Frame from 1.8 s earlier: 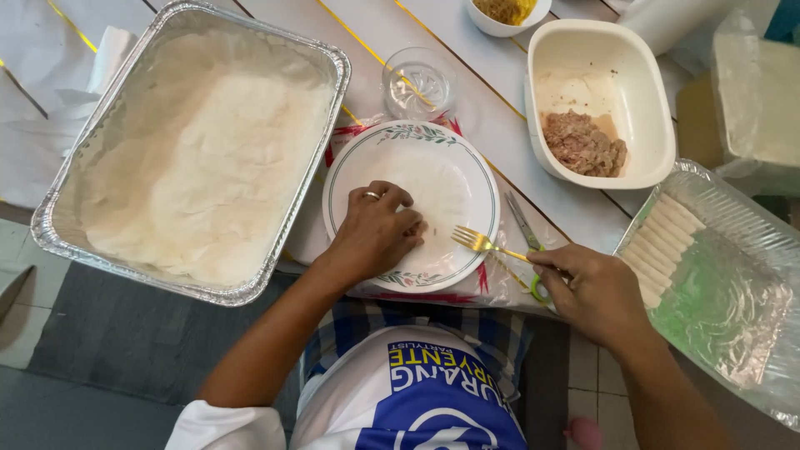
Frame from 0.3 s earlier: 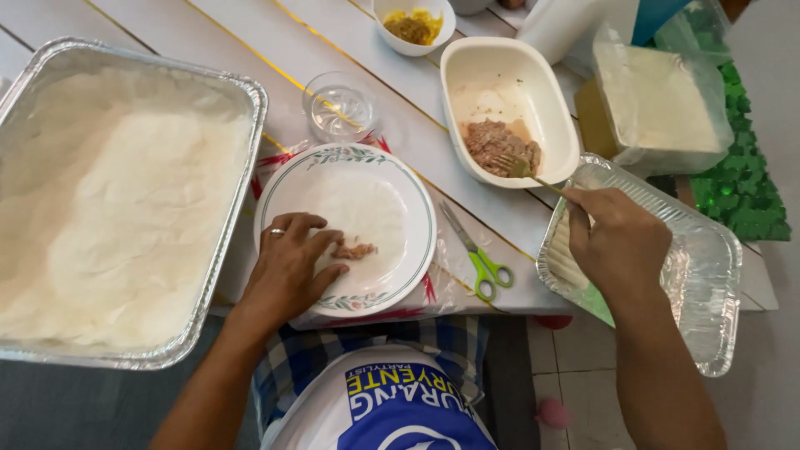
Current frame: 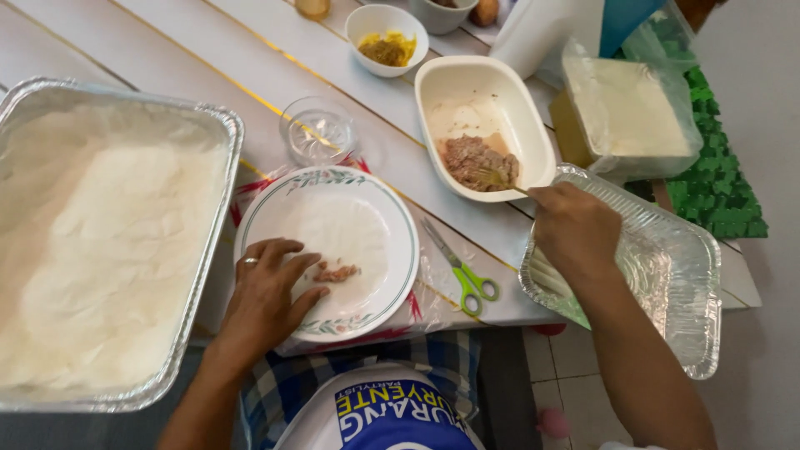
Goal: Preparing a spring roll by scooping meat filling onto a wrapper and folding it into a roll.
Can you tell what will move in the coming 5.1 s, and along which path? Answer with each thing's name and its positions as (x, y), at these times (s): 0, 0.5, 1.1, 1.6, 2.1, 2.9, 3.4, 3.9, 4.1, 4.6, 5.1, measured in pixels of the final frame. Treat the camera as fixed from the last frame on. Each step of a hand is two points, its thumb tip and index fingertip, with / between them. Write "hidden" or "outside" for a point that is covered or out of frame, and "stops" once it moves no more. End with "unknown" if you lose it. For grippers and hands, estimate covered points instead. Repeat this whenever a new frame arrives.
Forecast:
gold fork: (521, 190) (509, 189) (508, 184) (514, 184) (519, 183) (510, 187) (510, 194) (466, 217) (427, 240) (393, 269) (412, 261)
left hand: (323, 290)/(318, 260) (322, 285)/(317, 253) (323, 281)/(315, 248) (323, 278)/(315, 247) (322, 278)/(314, 247) (323, 277)/(315, 247) (324, 278)/(317, 245) (318, 268)/(316, 238) (320, 262)/(326, 243) (339, 283)/(347, 267) (334, 289)/(336, 259)
right hand: (550, 202)/(531, 189) (538, 208)/(520, 197) (525, 197)/(522, 192) (534, 198)/(526, 192) (539, 195)/(532, 189) (527, 196)/(522, 189) (523, 206)/(519, 200) (498, 230)/(488, 222) (464, 244)/(452, 242) (425, 272)/(418, 271) (446, 267)/(438, 262)

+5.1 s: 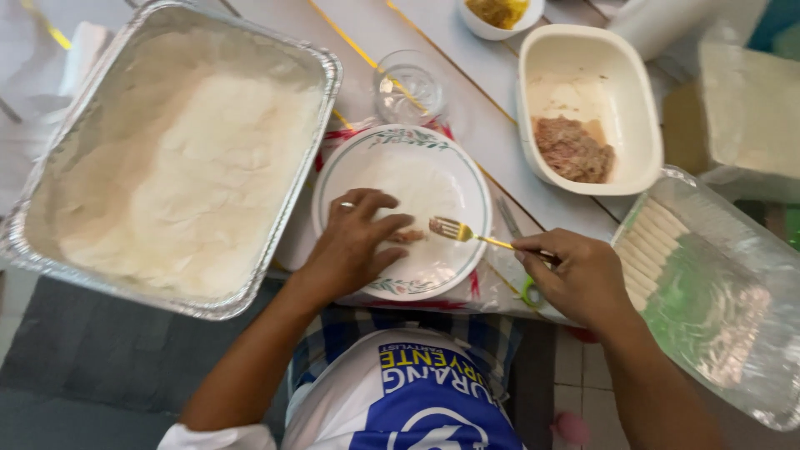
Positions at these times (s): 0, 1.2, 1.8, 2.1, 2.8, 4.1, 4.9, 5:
gold fork: (492, 241) (602, 184) (592, 189) stops
small strip of meat filling: (406, 236) (406, 236) (392, 236) (384, 235) stops
left hand: (401, 253)/(410, 224) (378, 255)/(374, 220) (371, 252)/(370, 223) (372, 254)/(368, 226) (372, 254)/(368, 233) stops
right hand: (524, 254)/(516, 248) (607, 209)/(623, 183) (384, 247)/(384, 218) (380, 233)/(382, 226) stops

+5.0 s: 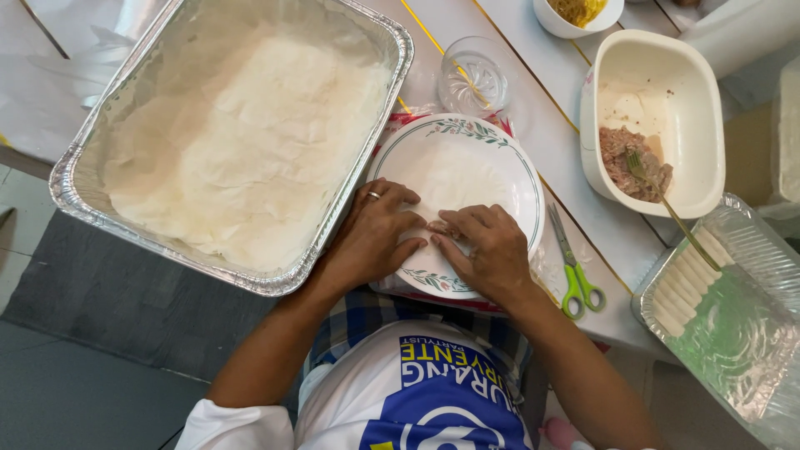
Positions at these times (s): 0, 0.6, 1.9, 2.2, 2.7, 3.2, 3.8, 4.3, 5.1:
left hand: (423, 243)/(423, 226) (423, 245)/(421, 228) (426, 249)/(427, 226) (437, 238)/(436, 223) (439, 233)/(437, 226) (438, 234)/(437, 226) (438, 234)/(435, 225) (441, 232)/(440, 224) (444, 235)/(442, 227)
right hand: (440, 231)/(442, 217) (437, 230)/(439, 221) (451, 238)/(453, 214) (461, 240)/(462, 222) (452, 238)/(448, 229) (446, 238)/(446, 224) (450, 235)/(450, 224) (460, 236)/(459, 227) (459, 238)/(453, 228)

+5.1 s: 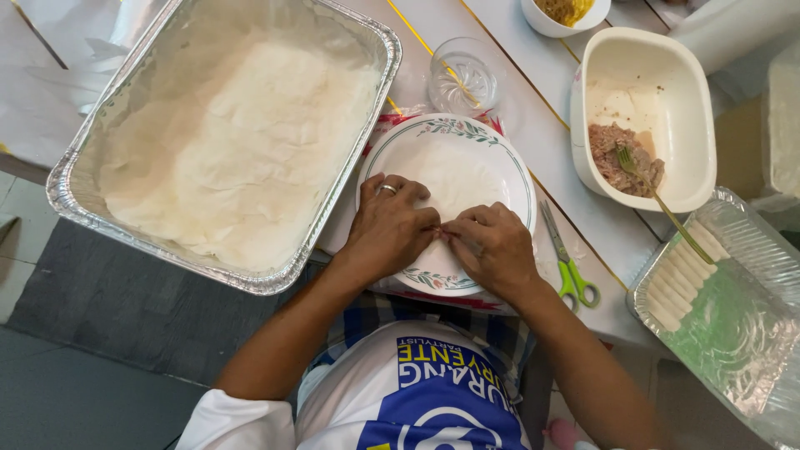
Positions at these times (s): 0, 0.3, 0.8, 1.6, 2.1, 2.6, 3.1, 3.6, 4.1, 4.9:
right hand: (450, 235)/(444, 225) (455, 237)/(455, 217) (452, 241)/(452, 224) (458, 242)/(459, 219) (470, 238)/(469, 224) (465, 236)/(463, 224) (464, 245)/(464, 217) (480, 246)/(469, 239) (475, 246)/(461, 239) (459, 239)/(461, 230)

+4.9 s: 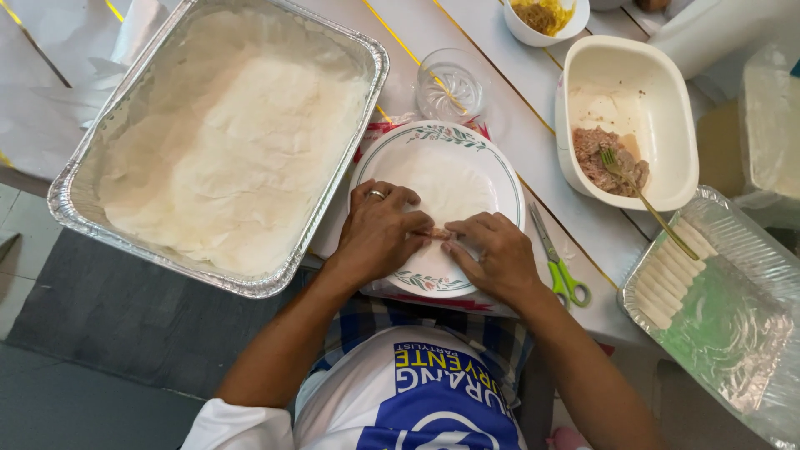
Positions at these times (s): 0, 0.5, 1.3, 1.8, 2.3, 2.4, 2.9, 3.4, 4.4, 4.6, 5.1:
small strip of meat filling: (439, 234) (421, 231) (415, 230) (423, 232) (428, 233) (424, 233) (426, 232) (423, 232) (432, 234) (433, 233) (425, 232)
left hand: (425, 238)/(427, 226) (406, 238)/(408, 218) (408, 240)/(408, 230) (416, 236)/(412, 229) (417, 239)/(416, 220) (417, 240)/(415, 227) stops
right hand: (449, 240)/(451, 231) (438, 238)/(429, 229) (423, 236)/(419, 227) (433, 234)/(434, 228) (442, 237)/(445, 227) (440, 240)/(437, 230) (436, 239)/(438, 229) (431, 236)/(432, 229) (467, 248)/(462, 225) (451, 243)/(452, 228) (439, 239)/(443, 231)

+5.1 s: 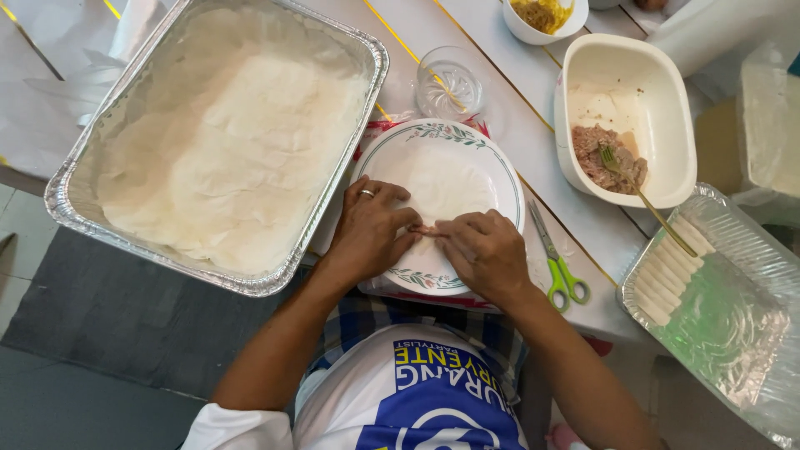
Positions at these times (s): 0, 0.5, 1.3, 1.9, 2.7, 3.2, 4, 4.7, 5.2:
right hand: (440, 236)/(444, 229) (450, 242)/(444, 233) (436, 242)/(430, 229) (447, 249)/(448, 228) (601, 153)/(615, 141) (606, 152)/(613, 147) (620, 159)/(620, 147) (614, 156)/(616, 148) (573, 191)/(568, 179)

